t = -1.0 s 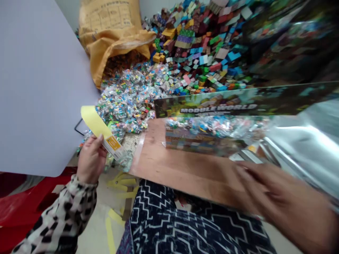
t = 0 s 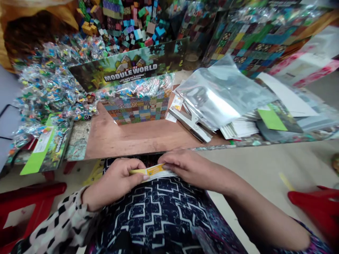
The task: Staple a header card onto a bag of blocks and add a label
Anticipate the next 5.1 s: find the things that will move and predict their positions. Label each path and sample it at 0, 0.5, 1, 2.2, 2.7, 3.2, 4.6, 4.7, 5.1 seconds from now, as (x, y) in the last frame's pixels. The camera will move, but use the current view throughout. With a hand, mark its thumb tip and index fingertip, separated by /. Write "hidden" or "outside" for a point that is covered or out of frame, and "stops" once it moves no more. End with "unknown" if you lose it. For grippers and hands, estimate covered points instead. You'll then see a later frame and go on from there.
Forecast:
white and yellow label sticker: (156, 171) (160, 155) (148, 162) (143, 165) (156, 155) (153, 154) (158, 177) stops
yellow label backing paper: (140, 171) (150, 175) (152, 177) (142, 165) (147, 171) (93, 186) hidden hidden hidden
left hand: (148, 174)/(145, 181) (148, 169)/(150, 173) (148, 175)/(155, 178) (146, 177)/(156, 178) (139, 173)/(145, 175) (89, 182)/(90, 179) (150, 167)/(148, 174) (150, 166)/(147, 174) (154, 169)/(152, 173)
right hand: (163, 164)/(159, 171) (159, 170)/(156, 167) (159, 176)/(153, 173) (159, 173)/(153, 177) (163, 164)/(160, 170) (165, 157)/(161, 161) (158, 162)/(155, 169) (159, 163)/(156, 167) (164, 165)/(158, 169)

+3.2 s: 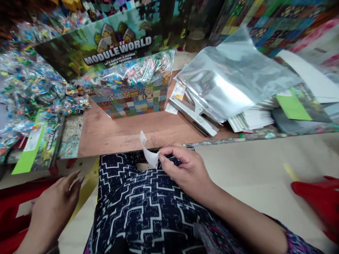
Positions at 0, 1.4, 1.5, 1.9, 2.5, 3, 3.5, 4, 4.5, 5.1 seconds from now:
white and yellow label sticker: (148, 152) (154, 178) (153, 177) (156, 177) (158, 142) (156, 145) (158, 154) (172, 130) (170, 113) (172, 68)
left hand: (83, 181)/(84, 178) (146, 166)/(144, 174) (145, 165)/(143, 174) (149, 168)/(148, 172) (156, 169)/(154, 164) (143, 160)/(145, 166) (144, 162)/(145, 166) (138, 139)/(135, 135) (142, 116)/(142, 121) (140, 76)/(143, 82)
right hand: (162, 155)/(158, 160) (154, 162)/(151, 169) (155, 162)/(152, 166) (161, 164)/(154, 169) (169, 139)/(169, 141) (174, 139)/(170, 135) (175, 144)/(173, 150) (191, 126)/(189, 131) (201, 107)/(194, 113) (206, 55)/(200, 64)

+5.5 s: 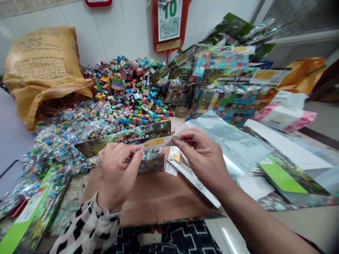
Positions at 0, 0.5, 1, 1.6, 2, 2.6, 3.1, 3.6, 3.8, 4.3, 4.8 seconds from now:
bag of blocks with header card: (137, 147) (137, 147) (137, 147) (137, 147) (137, 147) (137, 147) (144, 146) (144, 146) (145, 147) (137, 147) (141, 149)
white and yellow label sticker: (158, 143) (156, 135) (155, 133) (155, 132) (156, 133) (156, 132) (157, 132) (157, 132) (157, 132) (165, 130) (170, 128)
left hand: (139, 149)/(142, 151) (138, 142)/(141, 144) (137, 141)/(139, 143) (138, 141)/(140, 144) (139, 141)/(141, 143) (140, 139)/(142, 142) (140, 140)/(142, 142) (141, 141)/(142, 143) (140, 141)/(138, 144) (160, 131)/(162, 114) (168, 126)/(160, 132)
right hand: (175, 139)/(175, 142) (171, 132)/(171, 134) (169, 131)/(170, 134) (170, 130)/(170, 132) (171, 130)/(171, 132) (172, 129)/(172, 131) (172, 129)/(168, 129) (169, 128)/(171, 132) (169, 128)/(172, 132) (169, 129)/(172, 133) (174, 132)/(172, 118)

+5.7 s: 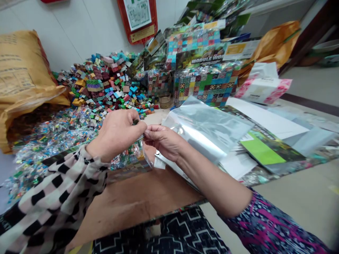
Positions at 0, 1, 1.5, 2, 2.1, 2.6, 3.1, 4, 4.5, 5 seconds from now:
bag of blocks with header card: (123, 157) (121, 157) (117, 158) (114, 159) (112, 160) (102, 164) (107, 161) (106, 163) (106, 163) (112, 159)
white and yellow label sticker: hidden hidden hidden (132, 139) (131, 139) (124, 139) (128, 137) (128, 140) (128, 139) (134, 134)
left hand: (139, 124)/(137, 131) (142, 128)/(139, 131) (139, 126)/(133, 135) (135, 127)/(130, 134) (135, 127)/(131, 132) (43, 166)/(14, 154) (86, 173)/(81, 170) (85, 175)/(85, 166) (80, 173)/(84, 167) (97, 178)/(95, 167)
right hand: (139, 133)/(143, 135) (139, 136)/(141, 144) (136, 133)/(140, 140) (137, 134)/(144, 142) (136, 134)/(142, 142) (125, 141)/(131, 143) (117, 166)/(122, 144) (113, 166)/(121, 143) (115, 165)/(120, 144) (131, 177)/(135, 159)

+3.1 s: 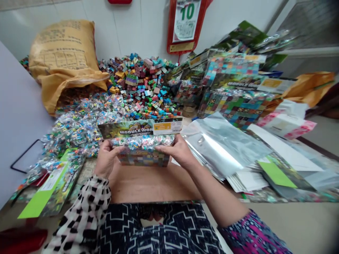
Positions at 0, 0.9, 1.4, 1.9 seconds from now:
left hand: (124, 146)/(118, 143) (125, 147)/(120, 141) (121, 144)/(120, 141) (129, 154)/(125, 145)
right hand: (155, 147)/(158, 132) (154, 146)/(159, 130) (155, 145)/(158, 131) (158, 161)/(162, 148)

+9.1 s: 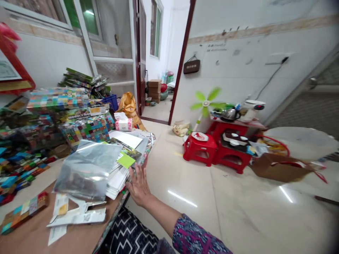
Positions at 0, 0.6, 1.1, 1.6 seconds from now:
right hand: (127, 183)/(129, 168) (127, 185)/(129, 170) (132, 186)/(136, 169) (118, 187)/(114, 173)

